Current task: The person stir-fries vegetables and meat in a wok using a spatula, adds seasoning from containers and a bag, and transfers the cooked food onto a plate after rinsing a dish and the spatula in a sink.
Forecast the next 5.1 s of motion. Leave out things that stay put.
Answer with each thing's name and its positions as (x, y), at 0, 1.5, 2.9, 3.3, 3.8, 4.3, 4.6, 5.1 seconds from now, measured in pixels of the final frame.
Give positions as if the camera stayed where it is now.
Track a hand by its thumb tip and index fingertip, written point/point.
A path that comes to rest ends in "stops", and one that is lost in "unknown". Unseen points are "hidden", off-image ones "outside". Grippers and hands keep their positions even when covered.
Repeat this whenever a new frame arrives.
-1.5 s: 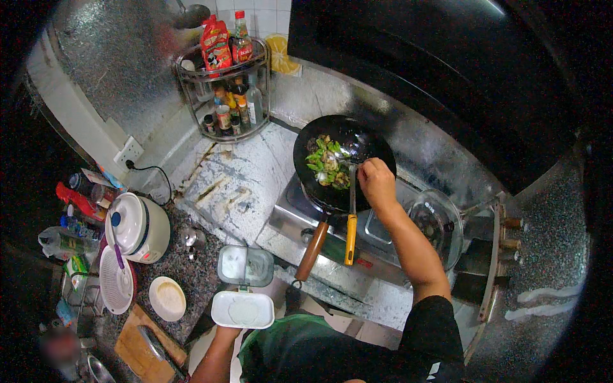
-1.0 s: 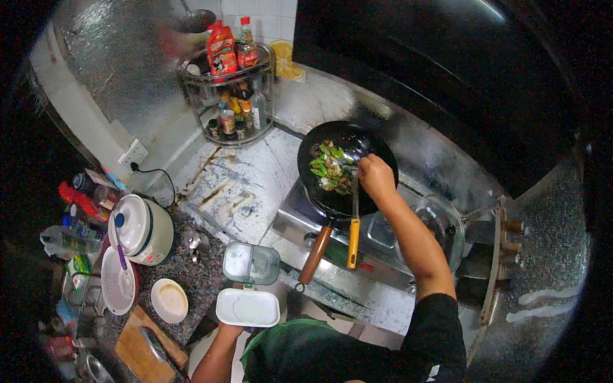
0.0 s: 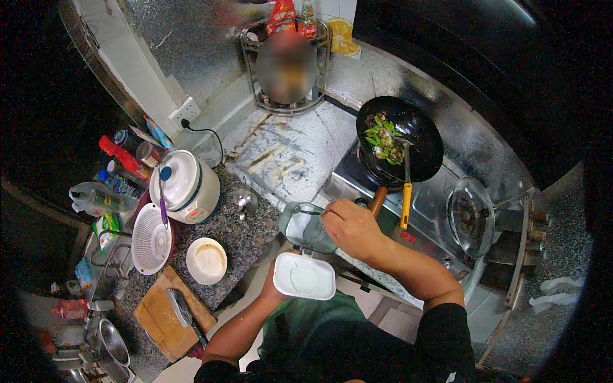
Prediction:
metal spatula with yellow handle: (407, 182) (407, 182) (430, 150) (454, 167) (439, 158) (452, 165) (446, 155) (417, 161)
seasoning box with white flip lid: (308, 232) (300, 195) (274, 161) stops
left hand: (307, 278)/(305, 261) (296, 234)/(295, 225) (384, 238)/(380, 236) (381, 240)/(376, 239) (382, 243)/(378, 241) (382, 241)/(379, 240) stops
right hand: (330, 227)/(332, 222) (391, 201)/(385, 186) (435, 162)/(433, 157) (464, 156)/(459, 160) (450, 160)/(447, 160) (461, 158)/(459, 162) (464, 154)/(458, 155) (429, 193)/(428, 185)

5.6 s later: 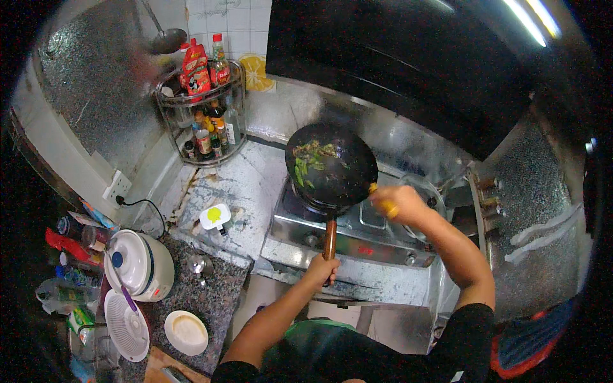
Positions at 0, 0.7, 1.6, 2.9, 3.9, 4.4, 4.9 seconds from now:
metal spatula with yellow handle: (370, 188) (361, 198) (357, 182) (346, 226) stops
left hand: (341, 262)/(335, 262) (333, 261)/(329, 262) (333, 254)/(332, 259) outside unknown
right hand: (381, 205)/(378, 197) (381, 229)/(375, 222) (380, 202)/(372, 195) (210, 320)/(212, 319) unknown

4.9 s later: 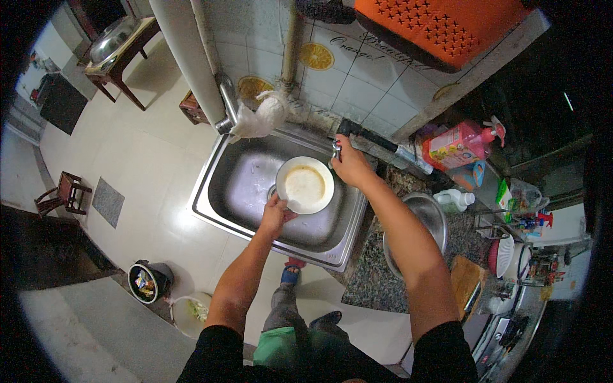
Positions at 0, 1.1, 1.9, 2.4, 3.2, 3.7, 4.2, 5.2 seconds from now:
shallow white bowl: (305, 185) (320, 189) (388, 296) (491, 337) (524, 330) (528, 326) (534, 321) (505, 308)
chrome faucet handle: (337, 147) (338, 144) (362, 173) hidden hidden hidden hidden hidden
left hand: (286, 200)/(286, 191) (298, 202)/(301, 192) (330, 291)/(329, 273) (472, 332)/(474, 324) (524, 323)/(522, 321) (528, 323)/(529, 318) (533, 319)/(534, 315) (495, 308)/(495, 301)
right hand: (334, 160)/(340, 137) (330, 157)/(338, 136) (399, 343)/(398, 339) (424, 375)/(424, 372) (498, 355)/(503, 351) (513, 365)/(513, 362) (516, 362)/(516, 360) (520, 350)/(519, 350)

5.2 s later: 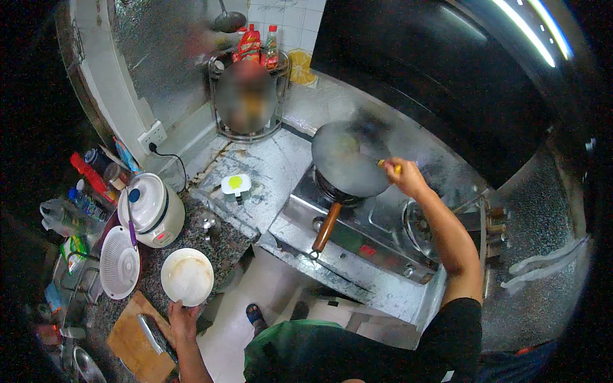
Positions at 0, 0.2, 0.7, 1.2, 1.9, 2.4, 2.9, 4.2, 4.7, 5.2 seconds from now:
metal spatula with yellow handle: (375, 161) (382, 193) (402, 179) (370, 172) (406, 173) (353, 196) stops
shallow white bowl: (187, 277) (183, 277) (180, 278) stops
round stove knob: (319, 224) (319, 224) (319, 224) (319, 224) (319, 224) (319, 224) (319, 224) (318, 222) (308, 213) (321, 224)
left hand: (179, 302)/(176, 291) (177, 300)/(174, 290) (176, 301)/(176, 293) (174, 298)/(170, 289) (170, 297)/(168, 291) (214, 311)/(208, 301) (301, 283)/(295, 284) (310, 220)/(302, 219) (307, 216)/(301, 212) (340, 378)/(336, 376)
right hand: (387, 170)/(388, 170) (403, 219)/(403, 216) (417, 176)/(416, 178) (386, 199)/(383, 191) (416, 163)/(413, 167) (355, 240)/(353, 223) (311, 370)/(313, 369) outside outside outside

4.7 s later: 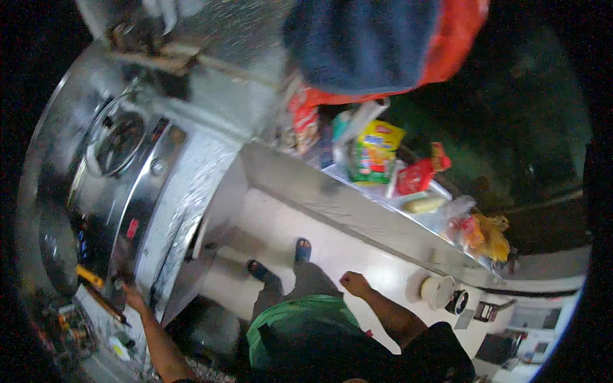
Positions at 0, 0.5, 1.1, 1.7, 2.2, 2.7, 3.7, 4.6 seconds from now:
yellow and green seasoning pouch: (375, 152) (375, 152) (379, 151) (389, 156) (383, 165) (366, 201) (313, 255) (270, 258)
left hand: (125, 278)/(125, 281) (305, 257)/(302, 260) (370, 168)/(366, 169) (368, 170)/(359, 165) (298, 196)/(324, 174) (269, 223)/(286, 193) (227, 250)/(235, 224) (201, 260)/(207, 244)
right hand: (341, 282)/(343, 281) (389, 204)/(384, 204) (376, 220)/(366, 221) (386, 171)/(370, 168) (399, 185)/(393, 169) (396, 209)/(396, 186) (372, 255)/(369, 247) (329, 269)/(324, 262)

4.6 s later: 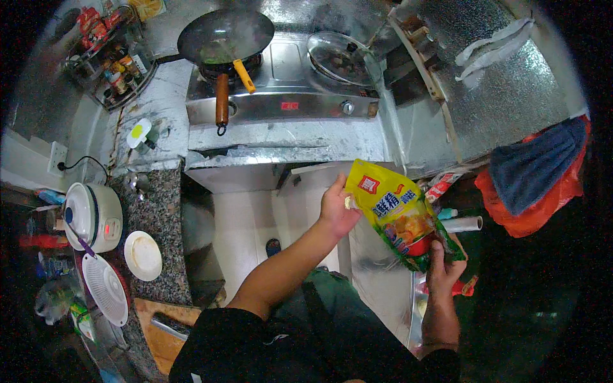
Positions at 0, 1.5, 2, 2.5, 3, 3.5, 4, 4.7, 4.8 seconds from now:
yellow and green seasoning pouch: (400, 214) (376, 91) (379, 96) (300, 2) (268, 8) (289, 24) (416, 201) (455, 258) (455, 258)
left hand: (344, 174)/(364, 172) (217, 30)/(238, 23) (238, 16)/(235, 23) (154, 53)/(173, 48) (165, 92)/(187, 89) (213, 90)/(231, 89) (391, 202)/(388, 199) (421, 254)/(419, 251) (417, 256)/(415, 255)
right hand: (435, 242)/(435, 237) (408, 115)/(396, 114) (407, 120)/(400, 121) (329, 19)/(328, 23) (293, 16)/(294, 18) (317, 39)/(312, 41) (383, 233)/(368, 226) (377, 297)/(372, 293) (377, 297)/(374, 294)

